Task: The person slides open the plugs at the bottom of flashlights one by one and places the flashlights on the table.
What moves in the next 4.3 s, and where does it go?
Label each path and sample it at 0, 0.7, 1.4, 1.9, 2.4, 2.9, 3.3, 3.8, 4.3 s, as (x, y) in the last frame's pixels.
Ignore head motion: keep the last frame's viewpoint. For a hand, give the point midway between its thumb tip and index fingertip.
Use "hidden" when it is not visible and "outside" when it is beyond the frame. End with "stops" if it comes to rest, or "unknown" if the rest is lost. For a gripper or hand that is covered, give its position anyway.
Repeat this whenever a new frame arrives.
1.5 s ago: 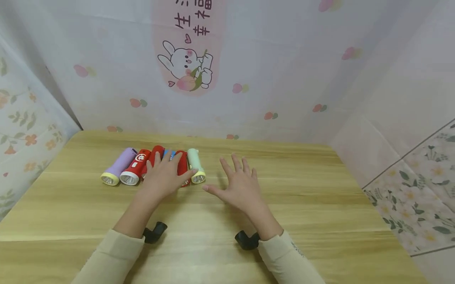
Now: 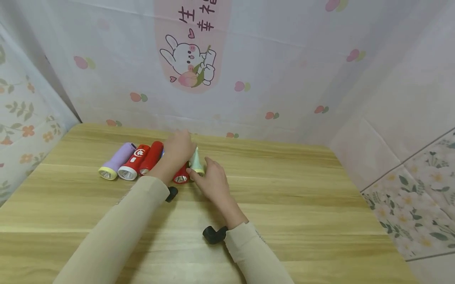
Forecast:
mint green flashlight with yellow rim: (196, 162) (197, 162) (200, 163) (202, 163) (205, 158) (210, 155) (212, 156) (217, 157) (220, 161)
left hand: (192, 146) (198, 149) (202, 153) (203, 152) (209, 146) (217, 141) (219, 140) (226, 141) (230, 146)
right hand: (199, 164) (197, 165) (198, 173) (199, 173) (201, 171) (210, 159) (212, 158) (217, 158) (219, 162)

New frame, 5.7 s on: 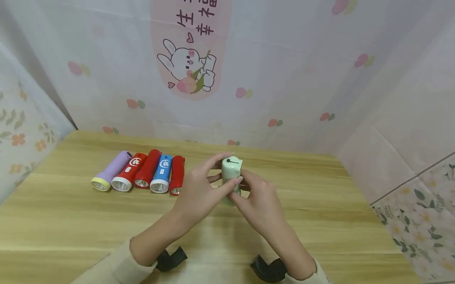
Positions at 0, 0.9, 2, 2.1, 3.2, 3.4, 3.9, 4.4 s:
left hand: (239, 169) (237, 166) (232, 164) (231, 164) (227, 159) (226, 161) (229, 164) (228, 165)

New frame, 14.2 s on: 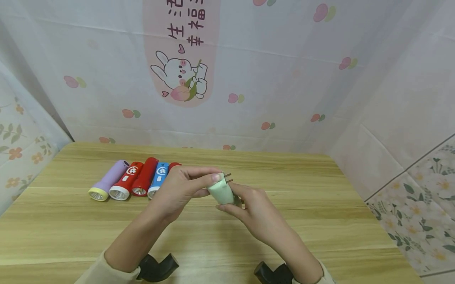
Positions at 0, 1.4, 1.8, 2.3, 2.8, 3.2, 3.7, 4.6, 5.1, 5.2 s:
mint green flashlight with yellow rim: (223, 192) (223, 192) (223, 191) (223, 190) (224, 189) (223, 191) (221, 193) (220, 196) (220, 200) (221, 201)
left hand: (222, 176) (222, 176) (223, 176) (224, 174) (224, 172) (226, 174) (223, 172) (223, 179) (224, 185) (224, 186)

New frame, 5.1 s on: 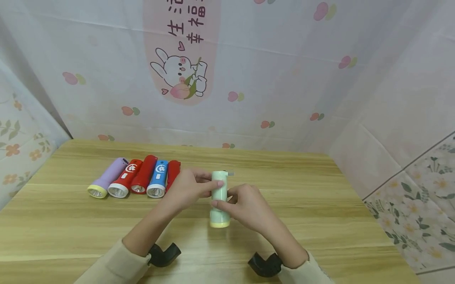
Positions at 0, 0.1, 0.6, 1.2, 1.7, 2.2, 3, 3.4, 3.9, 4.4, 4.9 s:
mint green flashlight with yellow rim: (220, 198) (220, 199) (218, 202) (216, 205) (215, 207) (214, 209) stops
left hand: (223, 183) (224, 184) (223, 188) (221, 193) (219, 198) stops
right hand: (218, 206) (219, 208) (218, 210) (216, 212) (214, 215) stops

